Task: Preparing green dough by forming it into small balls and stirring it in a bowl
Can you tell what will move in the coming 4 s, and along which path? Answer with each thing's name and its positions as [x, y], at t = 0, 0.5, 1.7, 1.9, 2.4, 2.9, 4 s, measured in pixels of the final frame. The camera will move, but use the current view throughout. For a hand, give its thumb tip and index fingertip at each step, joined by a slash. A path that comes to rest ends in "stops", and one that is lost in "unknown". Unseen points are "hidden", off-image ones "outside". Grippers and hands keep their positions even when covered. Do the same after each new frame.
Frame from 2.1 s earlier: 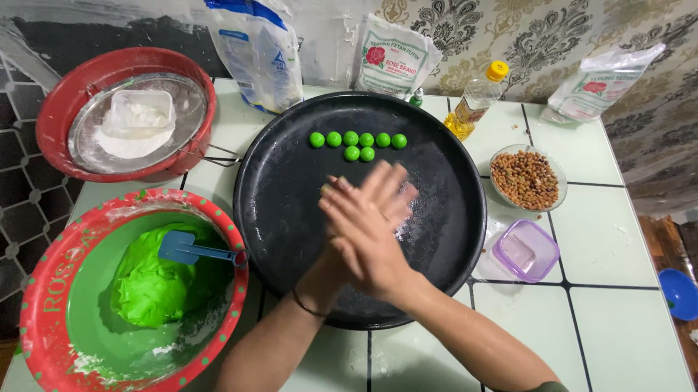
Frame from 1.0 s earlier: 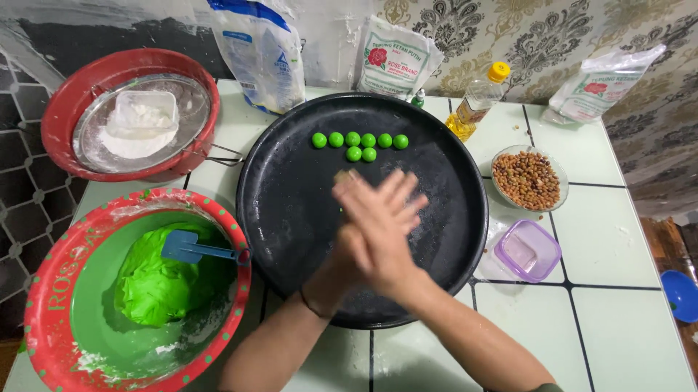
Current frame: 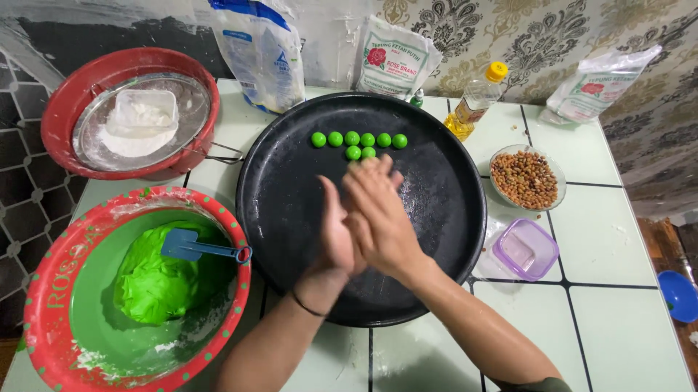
left hand: [309, 172]/[371, 149] [327, 172]/[383, 153] [315, 170]/[375, 151] [313, 171]/[370, 150] [304, 166]/[366, 135] [300, 168]/[358, 140] [349, 203]/[373, 166]
right hand: [344, 226]/[338, 186] [343, 234]/[335, 196] [347, 217]/[339, 177] [379, 216]/[361, 178] [356, 241]/[356, 207] [386, 234]/[384, 212] [332, 243]/[324, 197]

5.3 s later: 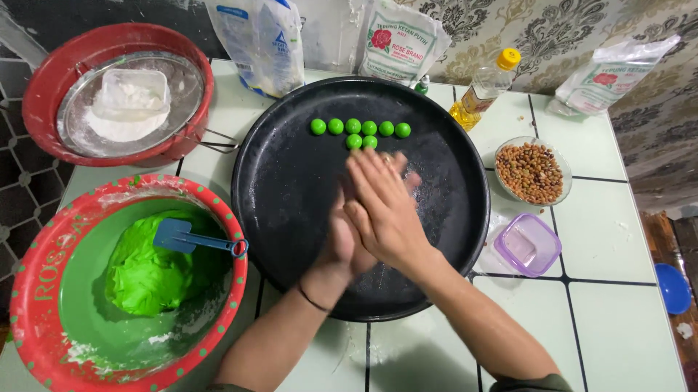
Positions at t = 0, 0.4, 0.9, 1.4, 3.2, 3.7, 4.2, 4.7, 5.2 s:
small green dough ball: hidden hidden hidden hidden hidden hidden [358, 225] [360, 229] [376, 196]
left hand: [337, 178]/[387, 155] [343, 186]/[395, 165] [357, 197]/[387, 183] [347, 180]/[387, 166] [321, 171]/[378, 155] [314, 173]/[369, 149] [322, 169]/[378, 147] [320, 170]/[376, 153] [329, 177]/[363, 168]
right hand: [334, 232]/[326, 190] [338, 221]/[334, 178] [343, 215]/[341, 171] [341, 216]/[338, 174] [330, 226]/[325, 185] [338, 225]/[326, 183] [368, 234]/[361, 202] [358, 246]/[352, 208] [376, 209]/[376, 189]

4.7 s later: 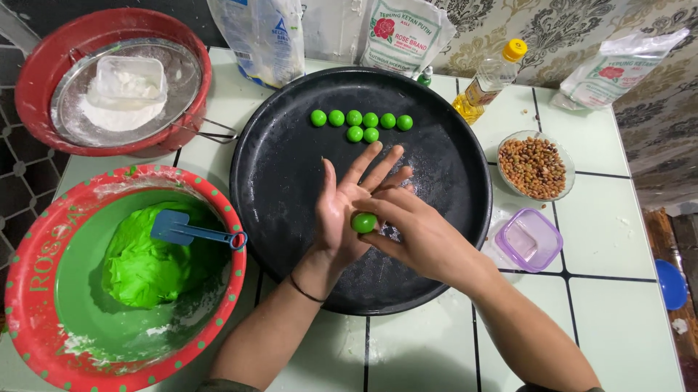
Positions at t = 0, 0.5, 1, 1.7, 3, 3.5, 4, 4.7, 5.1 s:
small green dough ball: [363, 222] [378, 189] [383, 147] [390, 140] [387, 135] stops
blue spatula: [191, 231] [191, 231] [191, 231] [191, 231] [191, 231] [191, 231] [191, 231] [191, 231] [180, 240]
left hand: [321, 161]/[379, 144] [331, 168]/[365, 159] [379, 217]/[394, 215] [379, 218]/[393, 217] [377, 219]/[388, 218] [378, 219]/[390, 217] [347, 173]/[398, 163] [147, 254]/[145, 216] [151, 273]/[132, 252]
right hand: [360, 239]/[354, 200] [378, 201]/[378, 181] [386, 144]/[388, 134] [387, 145]/[395, 136] [389, 143]/[398, 131] [394, 145]/[406, 132] [351, 247]/[338, 203] [329, 203]/[335, 200] [199, 254]/[174, 236]

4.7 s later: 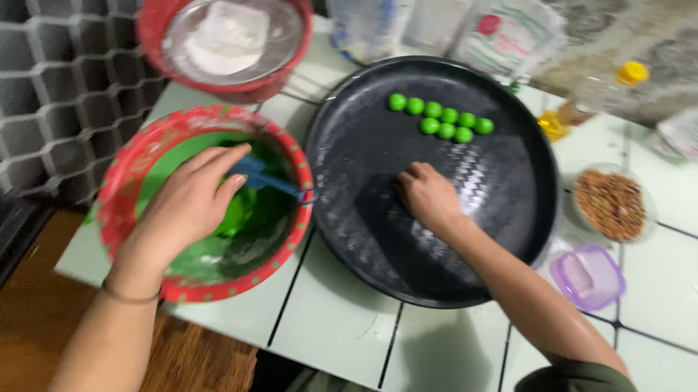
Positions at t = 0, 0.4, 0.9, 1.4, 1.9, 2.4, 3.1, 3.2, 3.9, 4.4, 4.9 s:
blue spatula: [268, 181] [260, 179] [254, 165] [240, 177] [217, 182] [212, 203] [230, 212] stops
small piece of green dough: hidden hidden [213, 180] [201, 181] [196, 182] [155, 155] [237, 153] [240, 156] [193, 177] [237, 143] [450, 149]
left hand: [239, 181]/[246, 147] [224, 202]/[212, 179] [202, 188]/[212, 173] [193, 191]/[189, 187] [195, 190]/[194, 181] [166, 155]/[164, 146] [255, 177]/[253, 138] [258, 170]/[251, 144] [212, 180]/[226, 167] [255, 151]/[249, 131] [458, 160]/[463, 140]
right hand: [397, 185]/[403, 184] [275, 196]/[261, 172] [262, 181]/[261, 172] [247, 185]/[251, 183] [228, 193]/[225, 199] [222, 209]/[221, 222] [258, 163]/[256, 142] [263, 164]/[263, 143] [302, 134]/[301, 116] [268, 183]/[257, 159] [458, 162]/[463, 145]

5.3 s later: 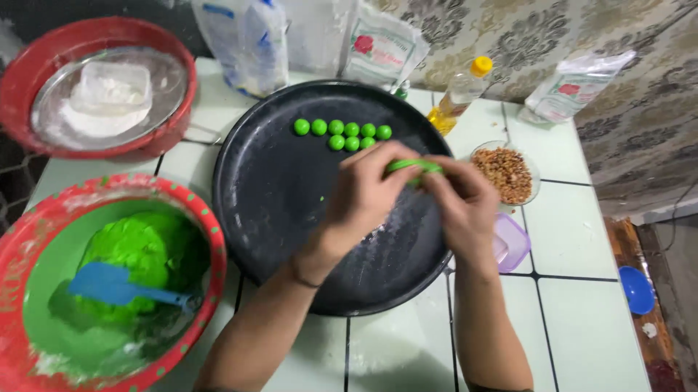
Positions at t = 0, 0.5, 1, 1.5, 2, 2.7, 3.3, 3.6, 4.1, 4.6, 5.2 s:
small piece of green dough: [413, 167] [378, 184] [357, 169] [361, 184] [373, 171] [356, 185] [361, 184] [359, 186] [362, 183] [361, 182] [355, 187]
left hand: [421, 163]/[419, 161] [362, 188]/[362, 173] [359, 176]/[357, 167] [361, 187]/[361, 180] [357, 181]/[362, 166] [366, 193]/[357, 167] [361, 189]/[360, 179] [358, 193]/[358, 174] [358, 189]/[359, 179] [359, 182]/[358, 173] [359, 184]/[355, 174]
right hand: [423, 173]/[427, 156] [400, 178]/[397, 168] [379, 186]/[373, 158] [362, 193]/[362, 173] [384, 172]/[392, 157] [360, 192]/[363, 168] [365, 187]/[366, 168] [366, 191]/[368, 183] [368, 192]/[367, 179] [366, 191]/[366, 175] [360, 196]/[359, 176]

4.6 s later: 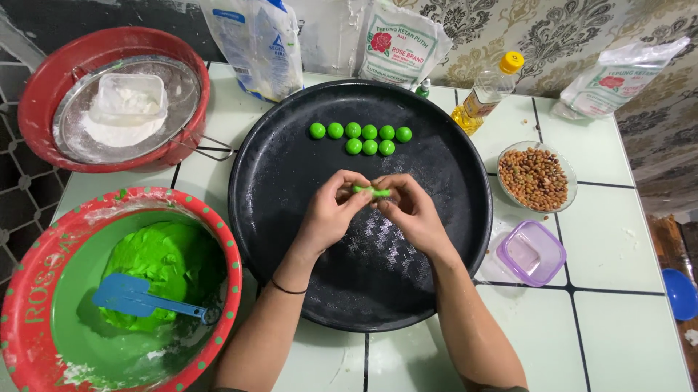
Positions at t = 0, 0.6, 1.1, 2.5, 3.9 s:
left hand: [370, 192]/[369, 182] [370, 194]/[365, 183] [372, 199]/[371, 192] [376, 208]/[371, 180] [373, 197]/[374, 194]

